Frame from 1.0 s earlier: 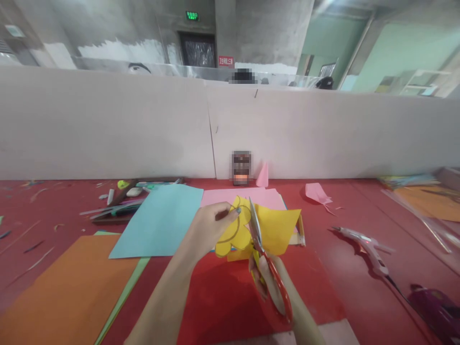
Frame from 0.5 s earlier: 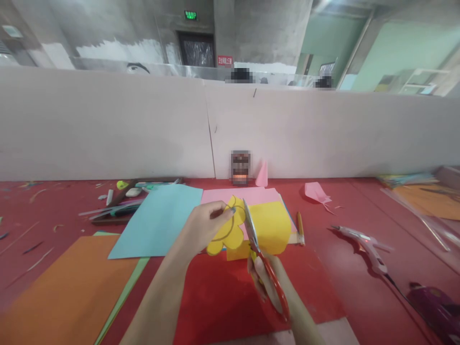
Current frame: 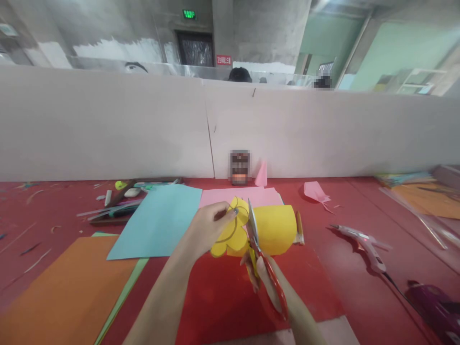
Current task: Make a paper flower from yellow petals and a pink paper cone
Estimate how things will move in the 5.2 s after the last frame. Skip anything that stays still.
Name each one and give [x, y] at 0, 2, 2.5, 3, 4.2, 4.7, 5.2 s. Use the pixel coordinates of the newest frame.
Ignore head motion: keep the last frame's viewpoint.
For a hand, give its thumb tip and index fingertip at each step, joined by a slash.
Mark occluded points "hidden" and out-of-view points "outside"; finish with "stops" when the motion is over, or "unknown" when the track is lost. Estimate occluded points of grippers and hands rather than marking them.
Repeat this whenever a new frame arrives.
yellow paper flower cutout: [232, 230] [230, 231] [234, 234] [230, 236] [241, 217] [235, 220] [232, 222]
yellow paper sheet: [275, 230] [265, 238] [267, 235] [266, 238] [272, 227] [271, 231] [265, 244]
left hand: [235, 213]/[223, 224] [232, 214]/[222, 226] [235, 216]/[223, 226] [232, 216]/[220, 225] [235, 207]/[237, 213] [231, 207]/[232, 214] [227, 208]/[228, 212]

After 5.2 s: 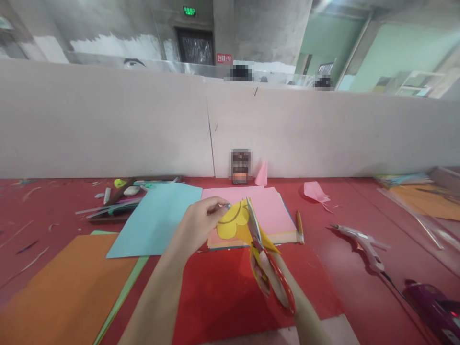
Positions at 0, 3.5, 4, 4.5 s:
yellow paper flower cutout: [234, 220] [238, 204] stops
yellow paper sheet: [267, 243] [269, 230] stops
left hand: [229, 207]/[229, 211] [246, 213]/[246, 224] stops

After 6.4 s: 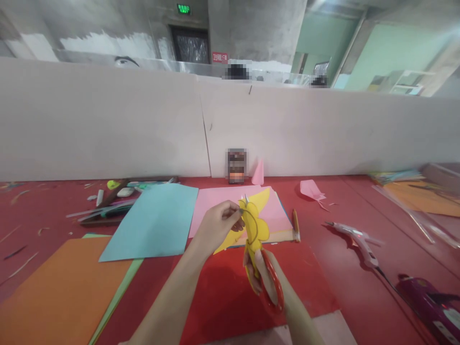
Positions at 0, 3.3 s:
yellow paper flower cutout: [253, 224] [249, 235]
yellow paper sheet: [241, 226] [260, 218]

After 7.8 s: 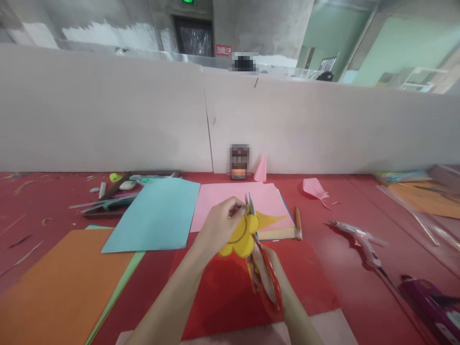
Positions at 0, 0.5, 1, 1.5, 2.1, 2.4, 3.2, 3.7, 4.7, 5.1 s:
red and yellow handled scissors: hidden hidden hidden [258, 251] [256, 252] [255, 252] [275, 243] [288, 243] [298, 241] [298, 241]
yellow paper flower cutout: [241, 237] [240, 237] [238, 236] [236, 236] [227, 237] [224, 237] [228, 224] [249, 234] [219, 286] [219, 286]
yellow paper sheet: [266, 220] [266, 222] [265, 222] [265, 222] [262, 228] [260, 229] [248, 236] [259, 252] [243, 229] [226, 209]
left hand: [244, 209]/[247, 213] [244, 209]/[245, 213] [243, 209]/[245, 213] [242, 209]/[244, 213] [237, 211]/[239, 216] [235, 212]/[237, 217] [230, 203]/[231, 204] [242, 212]/[241, 217] [219, 229]/[213, 211] [199, 226]/[206, 212]

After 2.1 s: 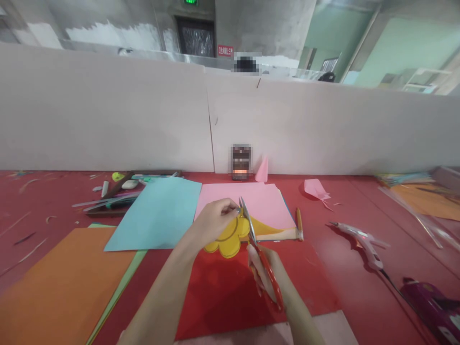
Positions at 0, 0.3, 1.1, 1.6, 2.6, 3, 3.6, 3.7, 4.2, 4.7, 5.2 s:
red and yellow handled scissors: [257, 252] [257, 252] [277, 243] [289, 243] [299, 241] stops
yellow paper flower cutout: [229, 237] [226, 237] [230, 224] [250, 234] [220, 286] [220, 286] [220, 286] [220, 286] [220, 286] [222, 280] [243, 247]
yellow paper sheet: [263, 228] [262, 229] [250, 236] [260, 252] [244, 229] [228, 209] [181, 211] [172, 211] stops
left hand: [239, 211]/[241, 216] [237, 212]/[238, 217] [232, 203]/[233, 204] [244, 212]/[242, 217] [220, 228]/[214, 211] [201, 225]/[207, 212] unknown
right hand: [249, 246]/[254, 266] [247, 248]/[253, 266] [270, 237]/[267, 257] [276, 234]/[280, 249] [243, 257]/[236, 254] [252, 252]/[246, 251] [256, 249]/[250, 250] [255, 250]/[250, 251] [251, 252]/[248, 255] [238, 263]/[239, 256] [258, 243]/[255, 244]

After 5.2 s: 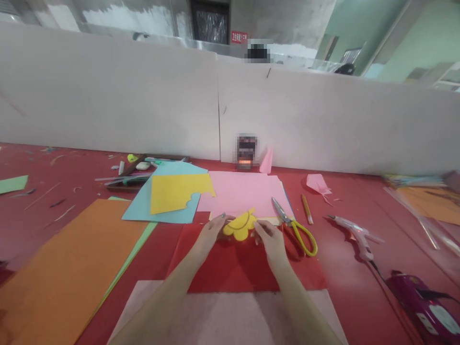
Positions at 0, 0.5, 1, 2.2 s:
yellow paper flower cutout: [240, 226] [244, 223] [243, 223] [247, 245]
left hand: [226, 216]/[234, 221] [234, 224]/[234, 226] [229, 220]/[229, 228] [245, 243]/[245, 231]

